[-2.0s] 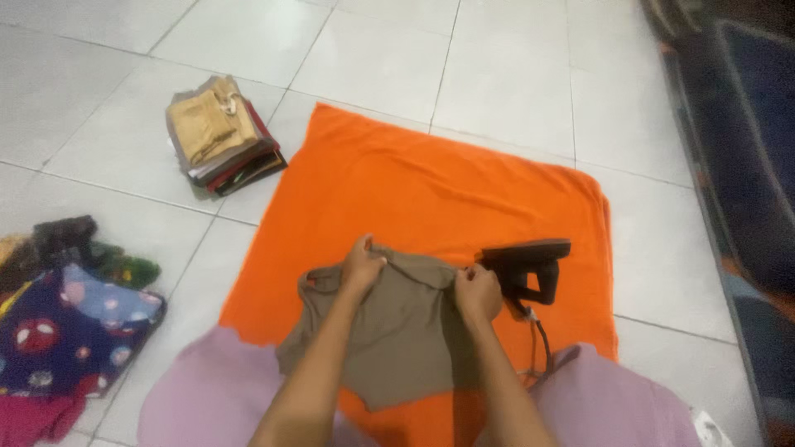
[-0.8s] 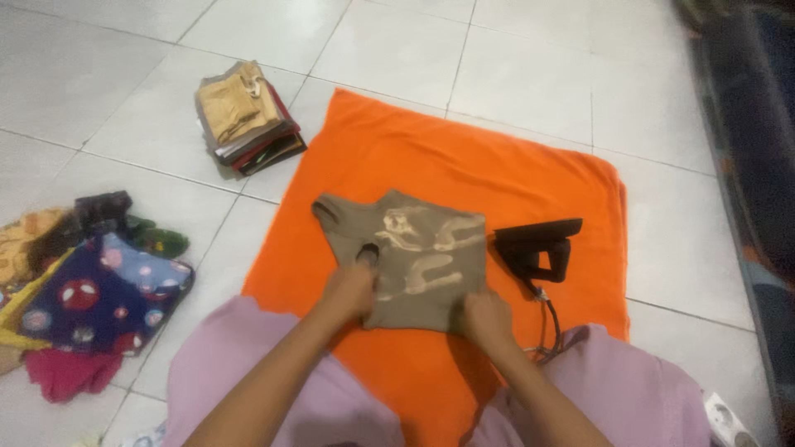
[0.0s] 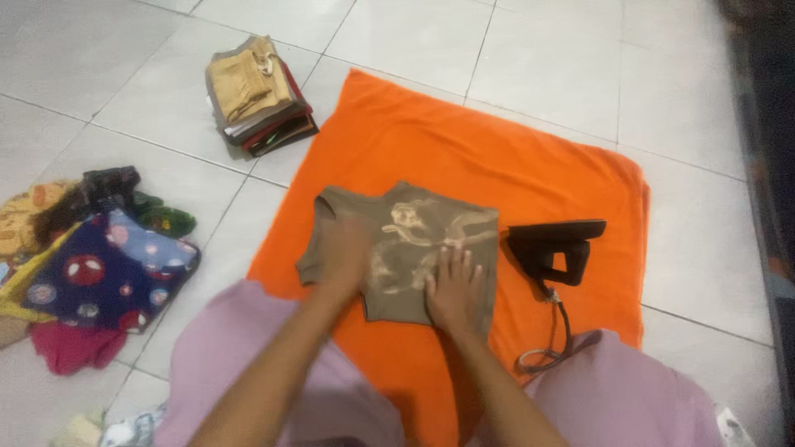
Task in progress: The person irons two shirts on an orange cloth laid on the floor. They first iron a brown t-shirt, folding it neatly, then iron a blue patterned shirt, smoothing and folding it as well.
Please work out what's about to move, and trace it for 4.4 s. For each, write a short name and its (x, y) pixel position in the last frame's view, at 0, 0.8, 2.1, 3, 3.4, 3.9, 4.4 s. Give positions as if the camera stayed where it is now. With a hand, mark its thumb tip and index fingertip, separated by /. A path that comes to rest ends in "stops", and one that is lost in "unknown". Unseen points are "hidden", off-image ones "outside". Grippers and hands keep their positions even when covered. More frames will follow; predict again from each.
brown printed sleeveless shirt: (404, 255) (396, 261) (374, 239) stops
black corded iron: (553, 251) (545, 251) (317, 258) (339, 230) (328, 212) (339, 209) (388, 212)
left hand: (366, 253)/(363, 241) (335, 260)/(335, 244) (290, 255)/(289, 261) (336, 218)/(332, 197) (328, 221)/(315, 191) (320, 215)/(311, 185) (371, 225)/(356, 193)
right hand: (431, 278)/(446, 249) (547, 260)/(564, 261) (334, 277)/(350, 254) (362, 239)/(386, 232) (352, 223)/(377, 218) (362, 210)/(384, 205) (407, 208)/(433, 208)

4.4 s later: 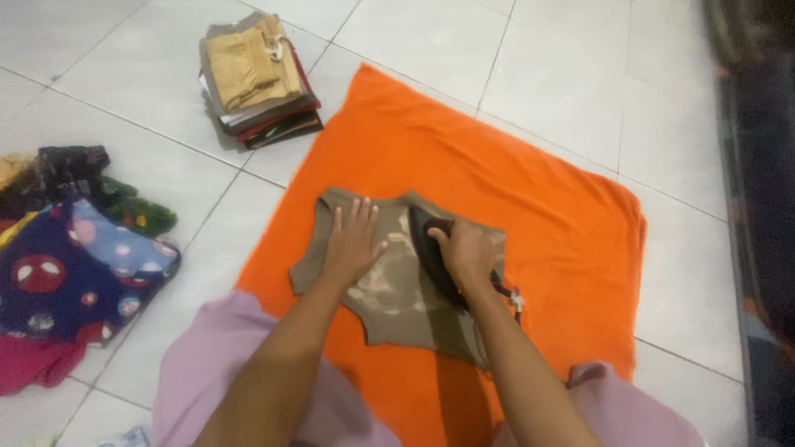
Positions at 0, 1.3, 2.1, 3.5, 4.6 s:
black corded iron: (442, 256) (493, 270) (502, 270) (467, 362) (497, 280)
left hand: (387, 243)/(374, 206) (475, 223)/(477, 221) (400, 249)/(409, 224) (363, 315)/(373, 279) (433, 358)/(444, 355)
right hand: (432, 232)/(458, 235) (460, 271)/(481, 261) (481, 253)/(504, 247) (443, 361)/(464, 342) (502, 249)/(521, 257)

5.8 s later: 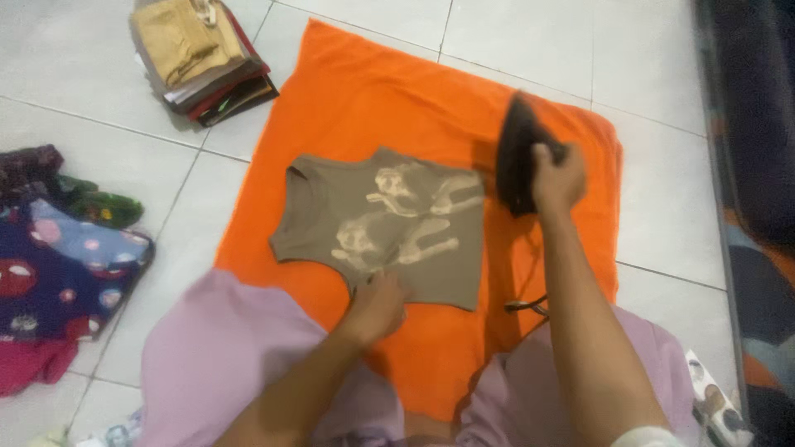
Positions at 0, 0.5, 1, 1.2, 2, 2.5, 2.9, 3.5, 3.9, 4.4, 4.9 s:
black corded iron: (527, 155) (549, 194) (552, 202) (552, 202) (552, 202) (552, 202) (552, 202) (556, 196) (449, 239) (439, 247) (439, 248)
left hand: (399, 310)/(410, 294) (281, 266)/(279, 257) (265, 264)/(271, 252) (273, 244)/(272, 243) (292, 233)/(292, 221) (388, 270)/(390, 230) (350, 246)/(338, 207) (381, 265)/(386, 223) (363, 240)/(350, 197) (366, 251)/(357, 211) (295, 209)/(299, 203)
right hand: (539, 148)/(554, 156) (549, 214)/(561, 213) (458, 304)/(453, 291) (472, 263)/(469, 261) (471, 237)/(476, 215) (474, 231)/(479, 221) (415, 252)/(431, 220) (552, 202)/(562, 201) (436, 225)/(450, 210) (420, 237)/(443, 227) (423, 239)/(446, 224)

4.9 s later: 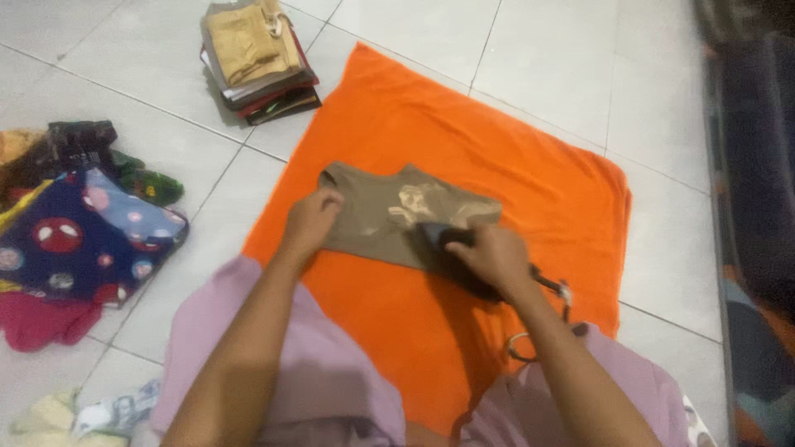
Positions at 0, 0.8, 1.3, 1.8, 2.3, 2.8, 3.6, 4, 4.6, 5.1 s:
brown printed sleeveless shirt: (400, 221) (400, 221) (400, 221) (421, 232) (407, 235) stops
black corded iron: (466, 258) (422, 271) (562, 217) (562, 228) (572, 220) stops
left hand: (335, 206)/(338, 201) (311, 223)/(309, 227) (330, 210)/(325, 214) (382, 176)/(381, 164) (408, 192)/(412, 181) (360, 188)/(366, 185) (412, 201)/(416, 192) (375, 198)/(391, 188) (334, 176)/(340, 174) (383, 191)/(383, 173)
right hand: (450, 249)/(472, 239) (409, 267)/(429, 253) (575, 222)/(578, 227) (570, 244)/(586, 243) (475, 205)/(475, 196) (498, 231)/(500, 228) (496, 234)/(497, 227) (492, 233)/(493, 227) (498, 240)/(499, 236) (531, 261)/(548, 263)

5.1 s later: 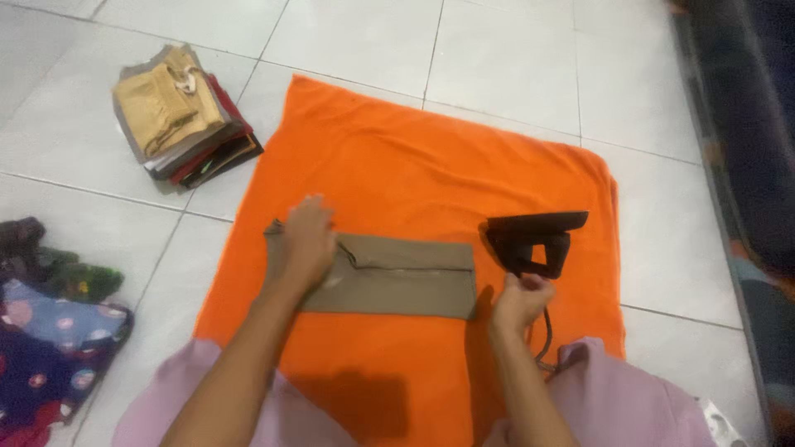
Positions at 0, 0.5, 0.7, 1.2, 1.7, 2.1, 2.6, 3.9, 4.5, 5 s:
brown printed sleeveless shirt: (370, 273) (370, 273) (370, 273) (370, 273) (370, 273) (370, 273) (370, 273) (370, 273) (377, 276) (415, 284)
black corded iron: (533, 243) (515, 203) (438, 239) (412, 258) (476, 268) (521, 232) (531, 228) (533, 221) stops
left hand: (333, 232)/(330, 213) (368, 263)/(315, 220) (365, 263)/(310, 219) (360, 265)/(303, 218) (359, 263)/(303, 216) (285, 221)/(253, 199) (266, 243)/(257, 226) (289, 242)/(288, 215) (303, 229)/(297, 218) (428, 255)/(418, 246)
right hand: (509, 278)/(527, 277) (524, 213)/(527, 198) (428, 218)/(452, 214) (394, 241)/(422, 235) (460, 243)/(488, 241) (522, 214)/(540, 214) (543, 244)/(549, 244) (416, 254)/(446, 233) (299, 294)/(290, 285) (408, 310)/(410, 296)

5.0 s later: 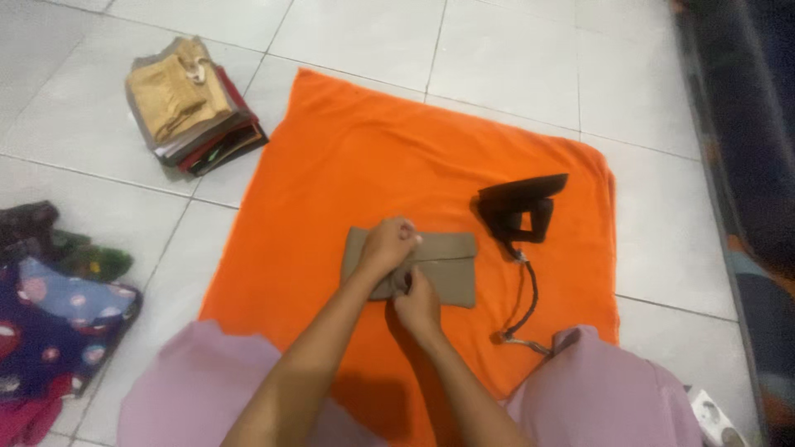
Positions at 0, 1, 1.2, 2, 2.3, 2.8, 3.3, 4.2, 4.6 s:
brown printed sleeveless shirt: (407, 266) (403, 256) (403, 256) (403, 256) (403, 256) (403, 256) (403, 256) (388, 255) (389, 257)
black corded iron: (520, 207) (520, 207) (520, 207) (376, 270) (375, 264) (421, 252) (398, 293) (517, 224) (524, 224)
left hand: (419, 238)/(410, 230) (352, 243)/(332, 220) (354, 250)/(327, 221) (333, 251)/(325, 247) (341, 262)/(342, 261) (332, 261)/(346, 237) (347, 247)/(358, 231) (339, 257)/(340, 247) (340, 263)/(333, 241)
right hand: (400, 291)/(403, 278) (412, 251)/(443, 232) (517, 240)/(559, 251) (364, 234)/(385, 234) (362, 228)/(381, 230) (411, 219)/(430, 222) (378, 282)/(401, 272) (513, 243)/(531, 234) (367, 232)/(381, 208)

